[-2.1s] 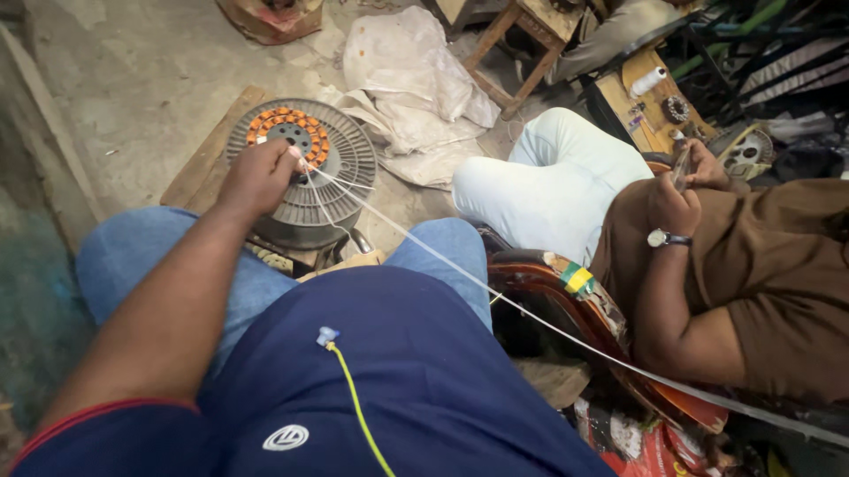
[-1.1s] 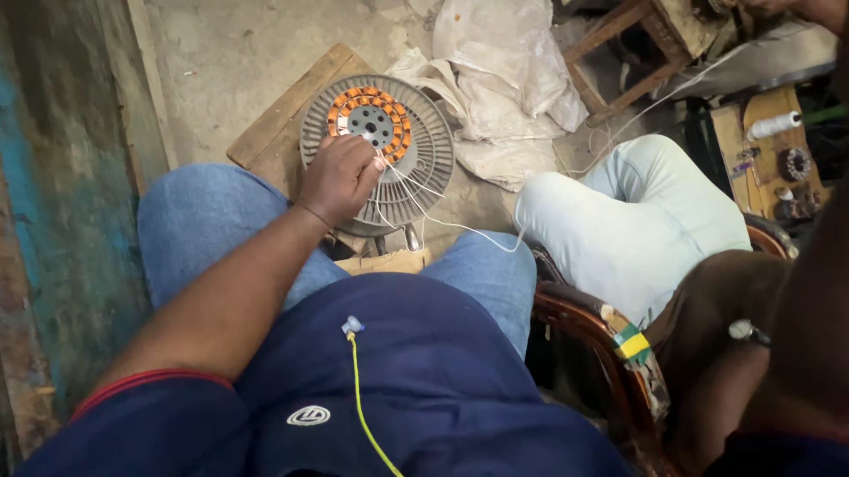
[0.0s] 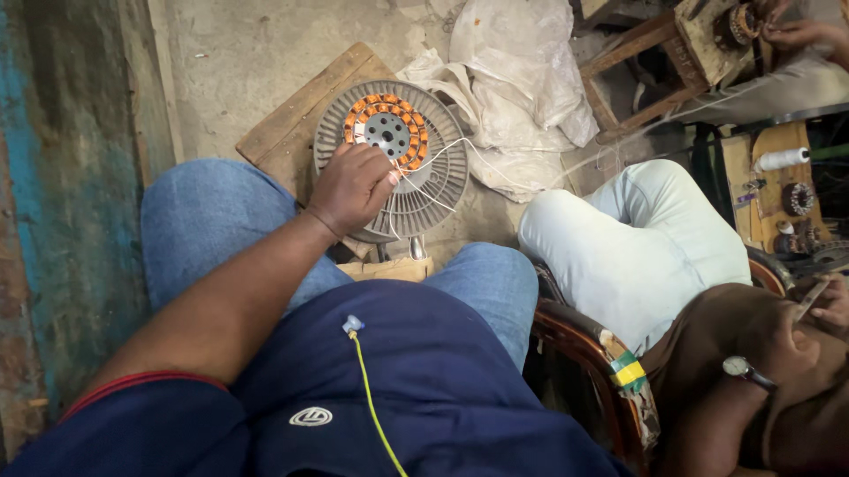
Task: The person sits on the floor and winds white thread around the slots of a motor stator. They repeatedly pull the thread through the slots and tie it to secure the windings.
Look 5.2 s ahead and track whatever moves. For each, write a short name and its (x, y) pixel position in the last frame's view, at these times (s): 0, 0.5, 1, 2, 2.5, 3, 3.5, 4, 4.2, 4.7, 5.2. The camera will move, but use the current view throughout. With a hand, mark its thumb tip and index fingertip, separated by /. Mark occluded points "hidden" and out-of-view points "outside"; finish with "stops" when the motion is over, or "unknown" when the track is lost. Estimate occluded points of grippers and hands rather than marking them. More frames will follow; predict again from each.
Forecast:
white thread: (464, 142) (434, 158) (425, 193) (411, 179) (427, 184) (439, 176) (466, 199) (434, 164) (417, 143) (425, 114) (408, 110)
left hand: (396, 176)/(385, 176) (396, 178)/(387, 177) (395, 178)/(387, 175) (396, 174)/(386, 174) (389, 169)/(379, 173) (389, 171)/(380, 172) (394, 171)/(386, 171) (400, 156)/(389, 165) (393, 139)/(384, 155) outside/(432, 27) outside/(422, 0)
right hand: (794, 274)/(801, 259) (454, 120)/(449, 112) (412, 67)/(411, 60) (427, 184)/(429, 170) (454, 214)/(453, 212) (491, 211)/(487, 193) (618, 299)/(609, 285) (591, 64)/(625, 38) (490, 147)/(497, 121) (416, 182)/(419, 152) (396, 150)/(401, 144)

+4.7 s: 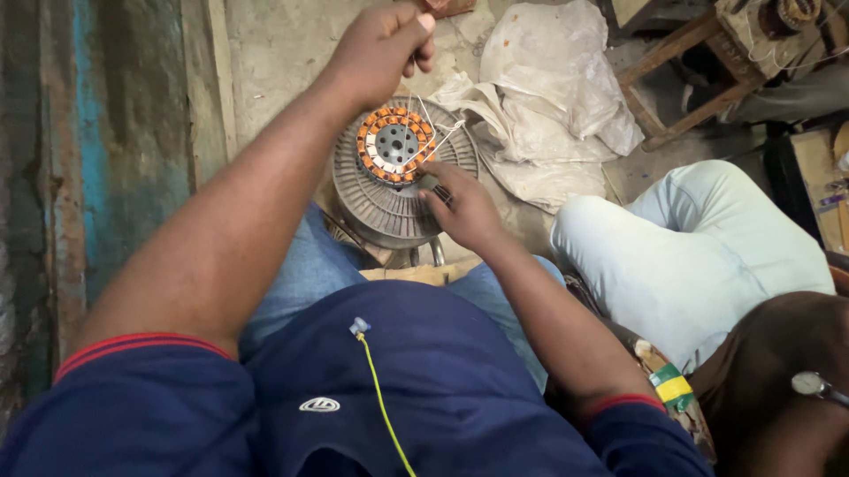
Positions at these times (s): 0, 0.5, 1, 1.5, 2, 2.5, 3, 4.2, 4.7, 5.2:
white thread: (427, 130) (414, 128) (394, 135) (397, 133) (416, 152) (419, 155) (433, 184) (456, 194) (415, 146) (471, 188)
left hand: (430, 26)/(429, 51) (427, 14)/(422, 29) (385, 157)/(373, 135) (398, 199)/(405, 173) (397, 191)/(402, 174) stops
right hand: (423, 195)/(424, 166) (405, 166)/(410, 160) (406, 163)/(411, 159) (406, 161)/(411, 159) (433, 147)/(432, 125) (440, 165)/(441, 130) (484, 204)/(480, 197) (529, 232)/(536, 219) (423, 194)/(440, 154) (558, 211)/(569, 195)

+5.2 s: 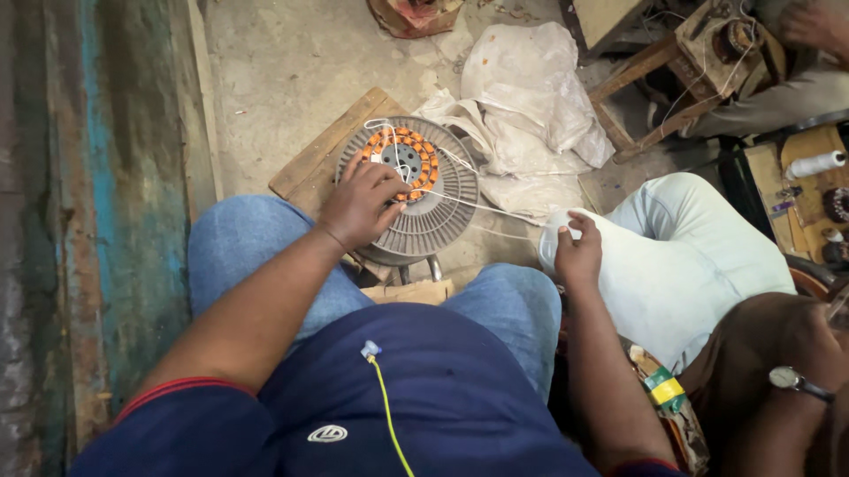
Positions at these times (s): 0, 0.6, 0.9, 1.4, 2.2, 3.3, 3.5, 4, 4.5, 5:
white thread: (471, 205) (412, 184) (427, 211) (439, 199) (414, 211) (435, 213) (428, 214) (426, 209) (417, 221) (423, 215)
right hand: (554, 225)/(563, 209) (439, 221)/(437, 200) (468, 257)/(457, 250) (490, 247)/(498, 223) (432, 251)/(423, 244) (452, 236)/(454, 209) (431, 232)/(436, 203) (424, 230)/(430, 202) (424, 250)/(421, 240) (434, 231)/(428, 232)

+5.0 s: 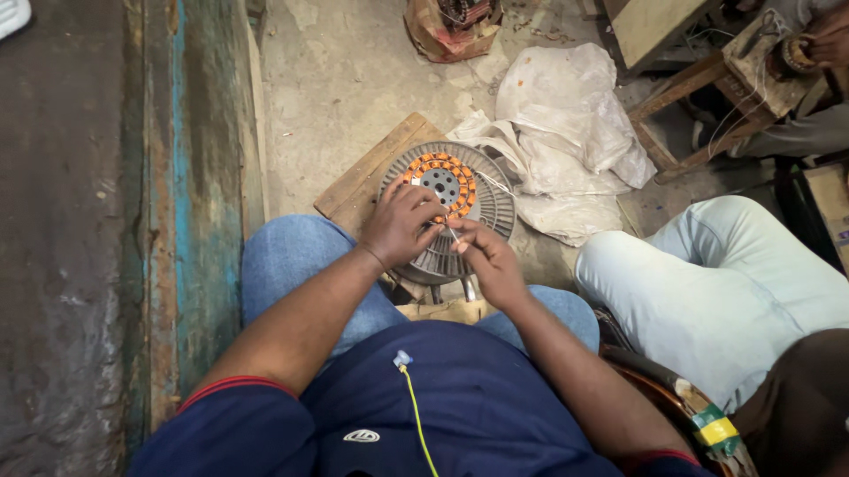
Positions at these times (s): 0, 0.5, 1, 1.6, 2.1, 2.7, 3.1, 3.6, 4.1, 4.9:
white thread: (451, 232) (448, 226) (450, 230) (479, 265) (472, 279) (480, 244) (479, 238) (473, 235) (469, 234) (457, 275)
thin wire needle: hidden hidden hidden hidden hidden hidden hidden (465, 159) (494, 176) (557, 238)
left hand: (438, 229)/(442, 212) (439, 230)/(444, 212) (439, 231)/(446, 211) (450, 225)/(446, 212) (448, 220)/(445, 214) (443, 219)/(440, 214) (445, 221)/(443, 216) (444, 221)/(441, 216) (441, 217)/(440, 211) (476, 260)/(475, 254)
right hand: (461, 247)/(455, 248) (470, 223)/(462, 228) (467, 238)/(457, 240) (504, 297)/(495, 291) (484, 323)/(480, 313) (500, 205)/(508, 184) (471, 169)/(471, 159) (470, 163)/(467, 151) (499, 187)/(498, 174) (579, 254)/(581, 242)

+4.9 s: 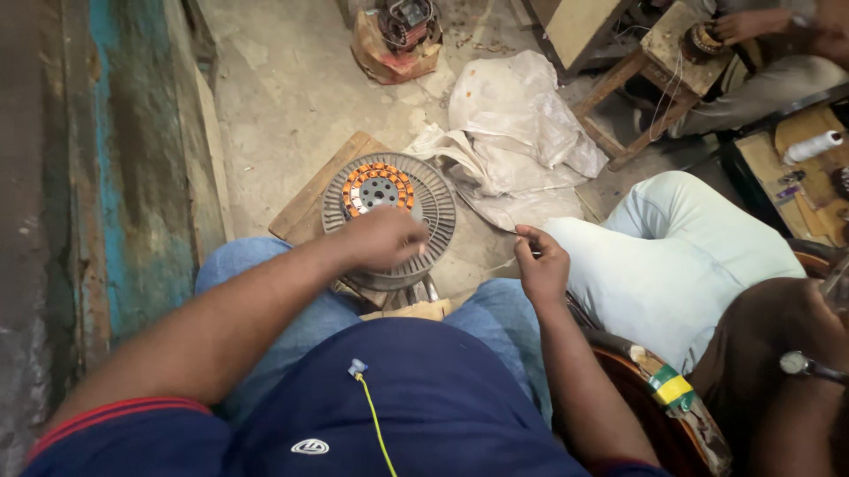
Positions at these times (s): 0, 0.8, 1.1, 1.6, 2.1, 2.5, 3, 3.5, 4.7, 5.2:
thin wire needle: (496, 225) (474, 243) (462, 244) (456, 274) (447, 286) (463, 282) (455, 285) (455, 283) (483, 279) (480, 289)
left hand: (418, 254)/(418, 249) (440, 237)/(440, 236) (436, 231)/(436, 226) (423, 207)/(425, 206) (438, 179)/(431, 179) (435, 185)/(442, 176) (432, 214)/(434, 203) (429, 202)/(426, 194) (378, 228)/(403, 209) (381, 237)/(391, 217)
right hand: (518, 237)/(519, 226) (489, 266)/(489, 247) (474, 265)/(472, 244) (465, 271)/(475, 266) (457, 284)/(468, 273) (475, 270)/(490, 260) (471, 278)/(484, 264) (471, 276)/(483, 263) (491, 264)/(496, 256) (490, 275)/(495, 268)

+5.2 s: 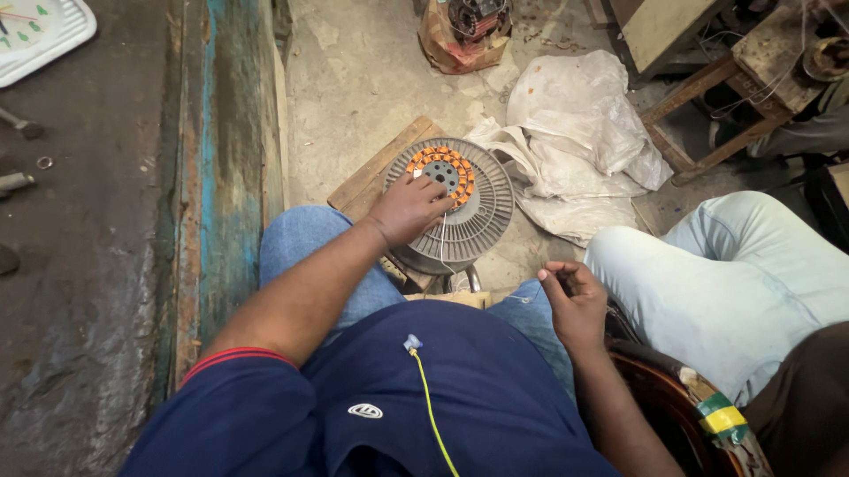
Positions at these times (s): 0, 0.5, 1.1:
thin wire needle: (531, 288) (527, 287) (489, 212)
left hand: (437, 223)/(451, 204) (439, 210)/(449, 203) (437, 203)/(439, 197)
right hand: (542, 275)/(548, 268) (536, 275)/(541, 269) (505, 224)/(505, 213)

